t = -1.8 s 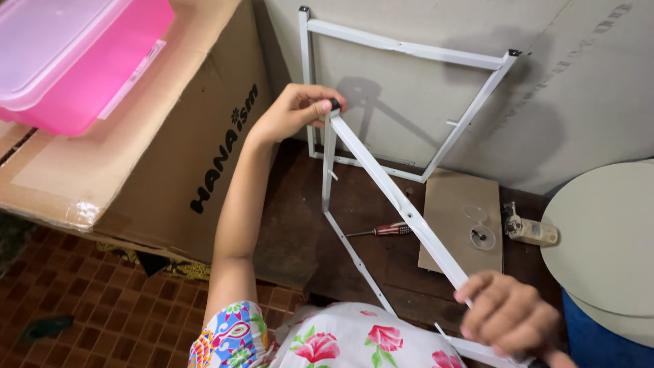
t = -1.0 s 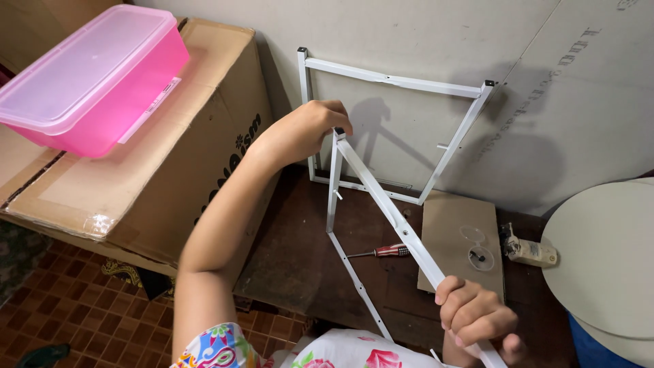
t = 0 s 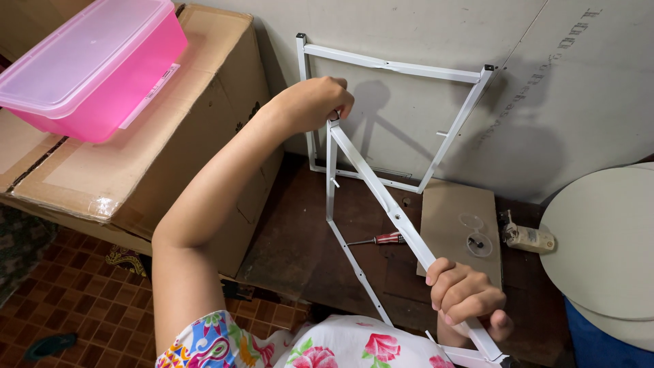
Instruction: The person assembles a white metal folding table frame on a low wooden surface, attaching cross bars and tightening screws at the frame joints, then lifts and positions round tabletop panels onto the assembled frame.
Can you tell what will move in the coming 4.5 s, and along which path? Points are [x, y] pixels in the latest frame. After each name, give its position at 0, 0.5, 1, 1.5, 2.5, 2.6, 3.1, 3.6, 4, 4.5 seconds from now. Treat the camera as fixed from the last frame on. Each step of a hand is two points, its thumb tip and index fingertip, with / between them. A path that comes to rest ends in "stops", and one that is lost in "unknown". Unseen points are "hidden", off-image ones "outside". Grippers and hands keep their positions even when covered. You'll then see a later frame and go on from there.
left hand: [326, 111]/[339, 114] [339, 108]/[337, 104] [344, 105]/[330, 101] [344, 112]/[331, 101] [343, 115]/[331, 101] [333, 121]/[343, 108] [329, 125]/[343, 113] [320, 123]/[341, 116] [339, 117]/[320, 112] [320, 117]/[335, 118]

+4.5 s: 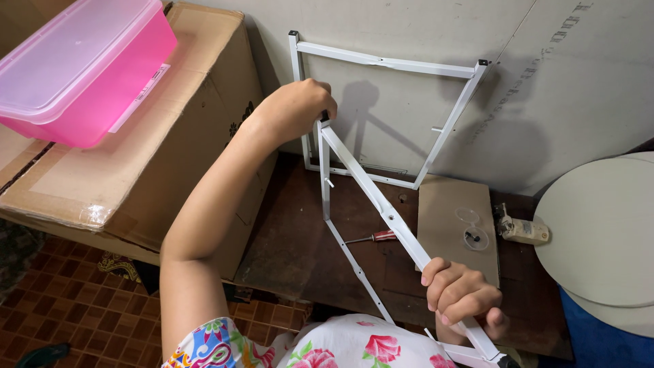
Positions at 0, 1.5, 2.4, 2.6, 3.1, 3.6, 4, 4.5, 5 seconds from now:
white metal rectangular frame: [390, 217] [394, 218] [389, 219] [409, 235] [401, 227] stops
black plastic foot knob: [324, 116] hidden [414, 190] hidden hidden hidden hidden hidden hidden
black plastic foot knob: [508, 362] [510, 365] [509, 362] [518, 361] [505, 343] [505, 347] [516, 347] [526, 322] [524, 315]
left hand: [315, 115]/[330, 115] [345, 109]/[317, 104] [411, 200]/[421, 183] [435, 232]/[435, 224] [438, 222]/[426, 209] [432, 222]/[421, 215] [437, 224]/[427, 217] [433, 229]/[412, 220] [426, 220]/[405, 212]
right hand: [498, 314]/[450, 322] [500, 314]/[451, 323] [477, 260]/[460, 261] [437, 215]/[423, 208] [419, 217]/[415, 218] [434, 269]/[433, 272] [453, 252]/[452, 252] [462, 249]/[456, 243] [522, 355]/[497, 303]

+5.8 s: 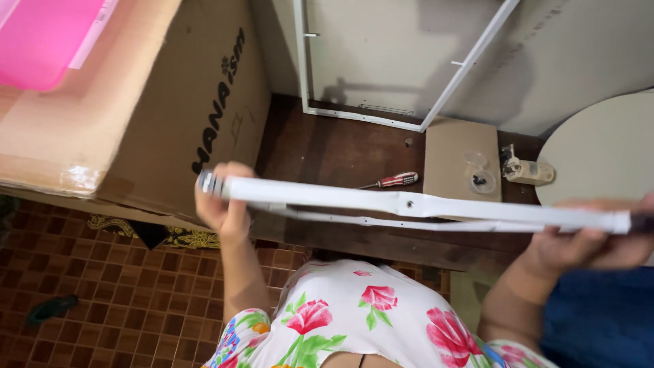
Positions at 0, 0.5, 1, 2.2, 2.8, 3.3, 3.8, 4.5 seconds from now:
white metal rectangular frame: [410, 204] [397, 139] [362, 126] [408, 131] [403, 153] [437, 145] [432, 151] [424, 163]
black plastic foot knob: [641, 222] hidden hidden [304, 18] [316, 35] hidden hidden hidden
left hand: [242, 188]/[232, 177] [325, 331]/[307, 308] [423, 342]/[424, 298] [512, 285]/[530, 255] [340, 69]/[317, 31] [371, 66]/[354, 41] [363, 68]/[346, 40] [359, 75]/[348, 54]
right hand: [596, 221]/[638, 205] outside unknown

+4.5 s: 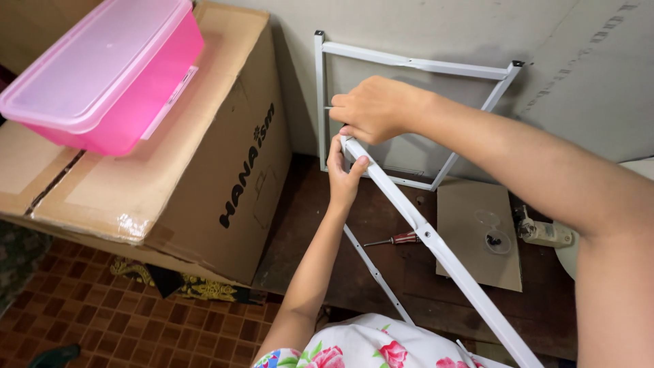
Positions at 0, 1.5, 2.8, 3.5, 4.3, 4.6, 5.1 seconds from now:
white metal rectangular frame: [427, 234] [423, 238] [422, 242] [453, 241] [454, 247] [456, 250] [459, 254]
black plastic foot knob: hidden [349, 130] [352, 131] [363, 136] [366, 137] [369, 139] [374, 141]
left hand: [367, 156]/[357, 138] [365, 163]/[356, 138] [367, 165]/[357, 139] [387, 170]/[369, 144] [388, 176]/[370, 148] [389, 177]/[370, 145] [391, 181]/[374, 151]
right hand: [343, 135]/[355, 122] [351, 140]/[348, 134] [357, 140]/[347, 136] [368, 145]/[362, 136] [364, 145]/[362, 136] [368, 146]/[368, 140] [376, 151]/[364, 145]

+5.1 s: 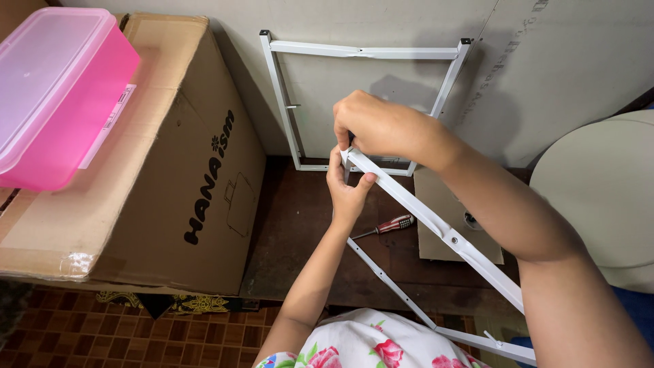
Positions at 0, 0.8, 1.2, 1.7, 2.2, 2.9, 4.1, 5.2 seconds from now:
white metal rectangular frame: [454, 240] [453, 242] [455, 245] [456, 247] [457, 239] [434, 243] [403, 234] [416, 231]
black plastic foot knob: [350, 137] [349, 136] [349, 137] [350, 137] [355, 123] hidden [474, 217] [486, 202]
left hand: [374, 175]/[354, 144] [375, 177]/[355, 145] [375, 180]/[353, 146] [376, 181]/[354, 147] [379, 176]/[357, 146] [361, 180]/[339, 149] [344, 179]/[319, 149] [325, 183]/[325, 186]
right hand: [354, 147]/[341, 142] [352, 146]/[349, 140] [346, 152]/[344, 134] [359, 141]/[347, 139] [369, 123]/[363, 122] [504, 194]/[494, 183] [472, 222]/[477, 217] [561, 300]/[540, 260]

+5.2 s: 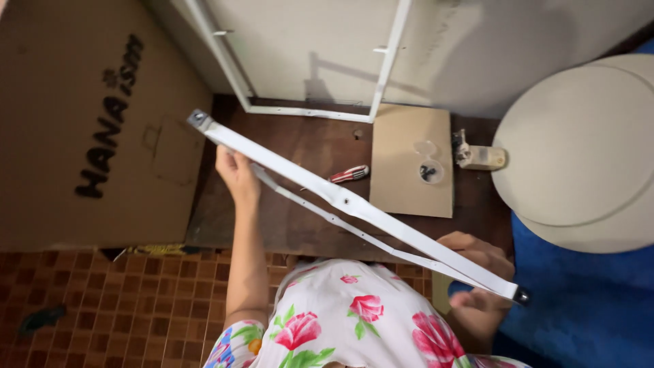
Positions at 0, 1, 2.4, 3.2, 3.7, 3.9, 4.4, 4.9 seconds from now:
white metal rectangular frame: [345, 201] [283, 286] [102, 106] [97, 49] [85, 48] [75, 51] [64, 54] [74, 54]
white metal rectangular frame: [301, 31] [301, 31] outside [318, 69] [378, 66] [428, 72] [450, 96] [386, 77]
left hand: [238, 146]/[242, 147] outside/[127, 342] [94, 295]/[120, 268] [100, 228]/[136, 209] [98, 216]/[129, 195] [92, 216]/[127, 195] [99, 214]/[72, 208] [156, 208]/[109, 210]
right hand: [462, 300]/[453, 253] [426, 210]/[447, 187] [418, 35]/[438, 15] [404, 81]/[402, 96] [443, 125]/[446, 137] [471, 144]/[463, 157] [472, 182]/[450, 205] [428, 194]/[419, 212]

